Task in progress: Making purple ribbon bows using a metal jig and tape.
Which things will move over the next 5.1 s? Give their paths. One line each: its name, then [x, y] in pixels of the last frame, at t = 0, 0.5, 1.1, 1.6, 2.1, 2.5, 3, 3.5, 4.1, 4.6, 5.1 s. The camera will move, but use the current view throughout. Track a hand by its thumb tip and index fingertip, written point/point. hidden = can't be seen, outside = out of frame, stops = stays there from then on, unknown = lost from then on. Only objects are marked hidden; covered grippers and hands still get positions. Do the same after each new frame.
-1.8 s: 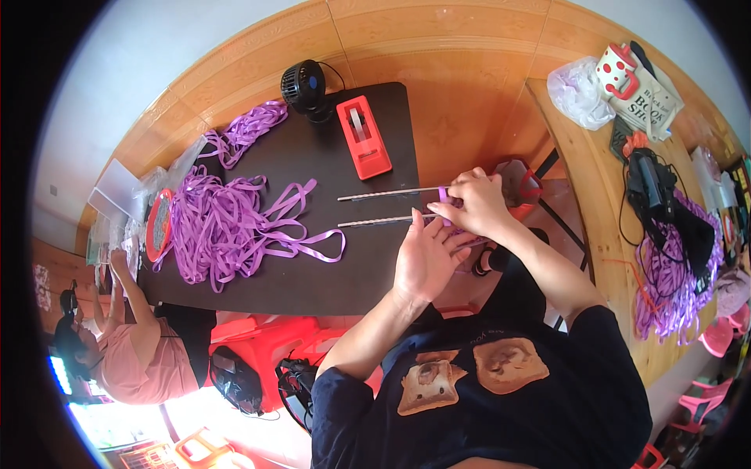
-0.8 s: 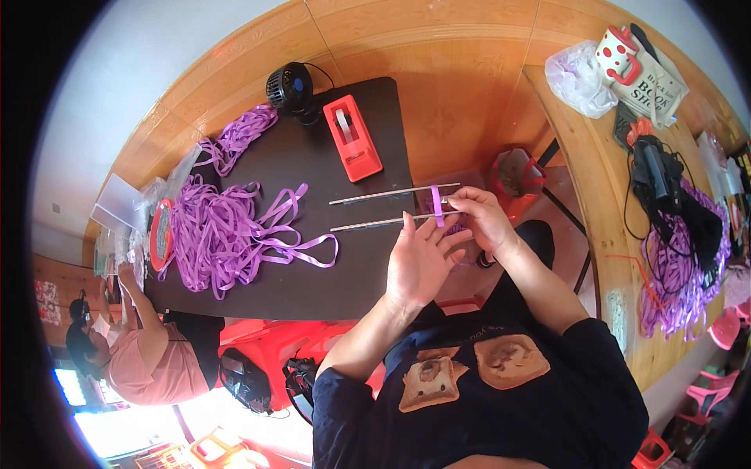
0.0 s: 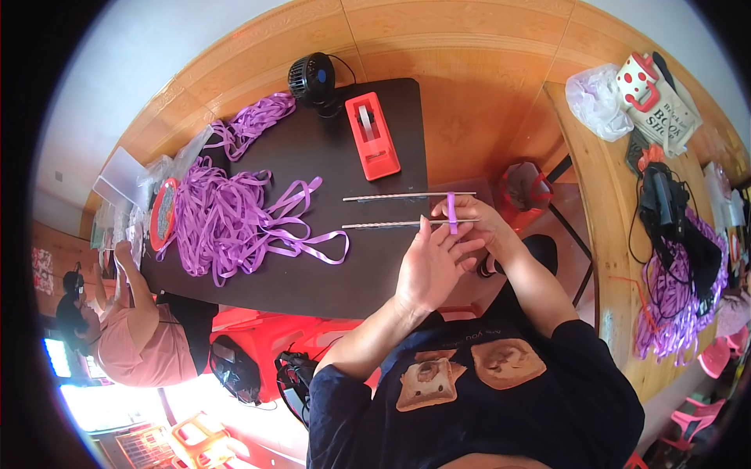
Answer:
purple ribbon strip: [324, 245] [324, 245] [324, 245] [324, 245] [324, 245] [324, 245] [325, 242] [373, 264] [476, 260] [495, 266] [477, 207]
left hand: [421, 218]/[464, 219] [421, 217]/[464, 218] [419, 217]/[464, 219] [418, 218]/[462, 219] [421, 217]/[464, 219] [474, 261]/[491, 255] [348, 269]/[340, 256] [443, 291]/[444, 286] [473, 281]/[482, 284] [480, 288]/[492, 284] [474, 241]/[480, 235]
right hand: [447, 211]/[439, 211] [458, 195]/[447, 184] [485, 179]/[442, 180] [456, 198]/[448, 180] [478, 200]/[457, 183] [456, 196]/[454, 185] [494, 195]/[495, 185] [468, 280]/[452, 268] [502, 275]/[498, 238] [518, 235]/[505, 226] [485, 174]/[475, 169]

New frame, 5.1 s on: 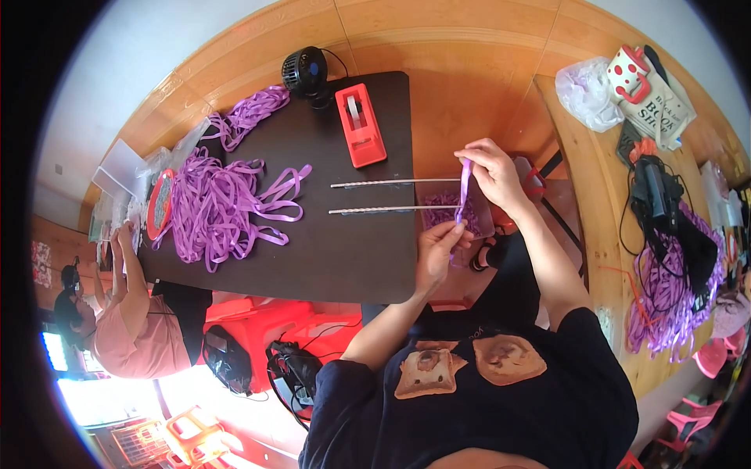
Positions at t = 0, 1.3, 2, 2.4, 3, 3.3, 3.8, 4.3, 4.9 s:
purple ribbon strip: [464, 195] [436, 236] [435, 253] [435, 255] [435, 251] [435, 252] [440, 241] [441, 231] [440, 228]
left hand: [460, 228]/[467, 222] [434, 300]/[442, 294] [430, 290]/[430, 280] [434, 285]/[433, 281] [434, 289]/[433, 287] [437, 296]/[430, 290] [429, 289]/[440, 283] [444, 261]/[455, 249] [449, 238]/[457, 232]
right hand: [472, 162]/[461, 156] [431, 272]/[425, 275] [432, 330]/[430, 329] [432, 333]/[430, 331] [450, 255]/[442, 241] [442, 263]/[436, 251] [442, 262]/[441, 249] [448, 280]/[442, 268] [452, 192]/[442, 187]

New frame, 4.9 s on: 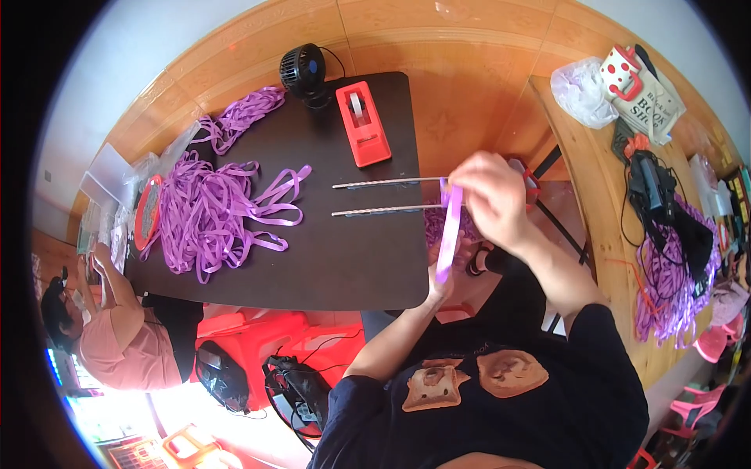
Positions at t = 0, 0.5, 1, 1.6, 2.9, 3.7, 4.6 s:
purple ribbon strip: [449, 229] [441, 171] [444, 193] [444, 210] [446, 225] [446, 230] [445, 232]
left hand: [454, 241]/[462, 234] [449, 212]/[452, 203] [441, 191]/[444, 184] [449, 230]/[457, 227] [460, 278]/[459, 279] [454, 288]/[461, 294] [409, 442]/[420, 424]
right hand: [465, 189]/[457, 184] [439, 153]/[438, 156] [442, 192]/[439, 197] [464, 223]/[463, 221] [444, 231]/[446, 237] [462, 263]/[457, 254] [447, 263]/[450, 261]

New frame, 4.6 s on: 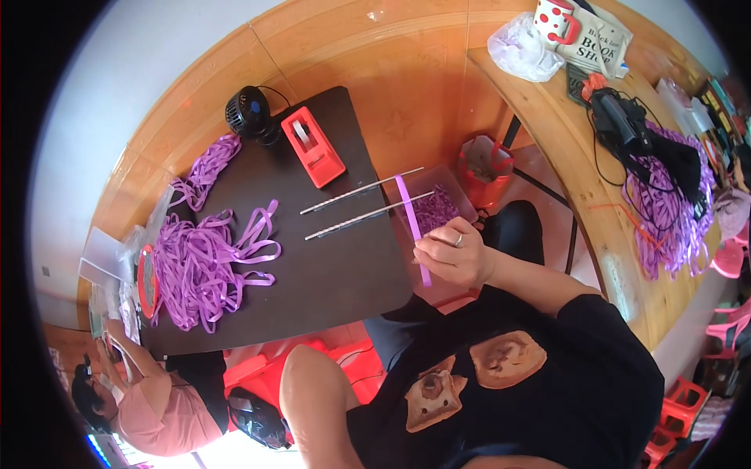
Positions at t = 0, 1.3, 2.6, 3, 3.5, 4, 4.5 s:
purple ribbon strip: [413, 227] [407, 177] [405, 194] [405, 190] [405, 193] [410, 194] hidden
left hand: [417, 439]/[420, 420] [425, 207]/[418, 194] [420, 207]/[405, 196] [410, 204]/[418, 201] [371, 196]/[418, 199] [374, 195]/[421, 197] [381, 199]/[419, 188]
right hand: [425, 257]/[424, 254] [392, 161]/[398, 164] [414, 214]/[414, 222] [413, 212]/[410, 223] [437, 179]/[435, 180] [316, 146]/[323, 153] [325, 164]/[330, 171]

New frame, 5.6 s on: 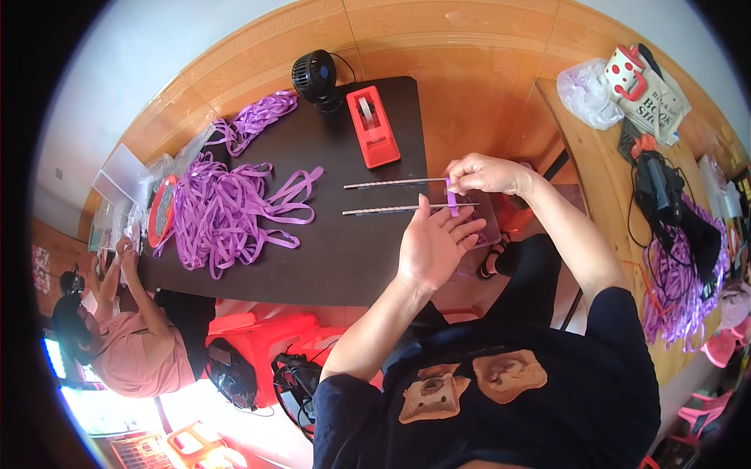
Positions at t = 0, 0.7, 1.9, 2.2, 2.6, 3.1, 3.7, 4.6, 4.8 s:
right hand: [458, 190]/[465, 195] [450, 194]/[466, 195] [472, 190]/[458, 185] [475, 186]/[461, 189] [475, 185]/[461, 191] [448, 200]/[444, 202] [445, 193]/[437, 194] [456, 189]/[454, 163] [456, 189]/[453, 163]

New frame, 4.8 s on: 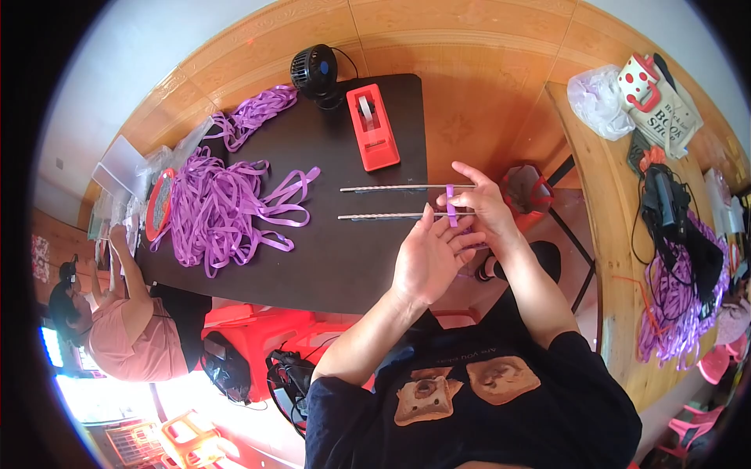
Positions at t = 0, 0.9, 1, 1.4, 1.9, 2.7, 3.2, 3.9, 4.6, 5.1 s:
left hand: [424, 207]/[465, 213] [423, 206]/[464, 215] [424, 206]/[465, 214] [425, 205]/[464, 213] [424, 205]/[464, 214] [424, 207]/[464, 215] [422, 206]/[464, 214] [427, 207]/[465, 213] [419, 373]/[546, 344] unknown
right hand: [457, 196]/[456, 168] [464, 176]/[454, 172] [476, 176]/[474, 166] [453, 192]/[441, 189] [456, 192]/[455, 191] [457, 200]/[457, 200] [460, 202]/[445, 170] [463, 193]/[455, 172] [488, 188]/[486, 183] [481, 221]/[482, 212]

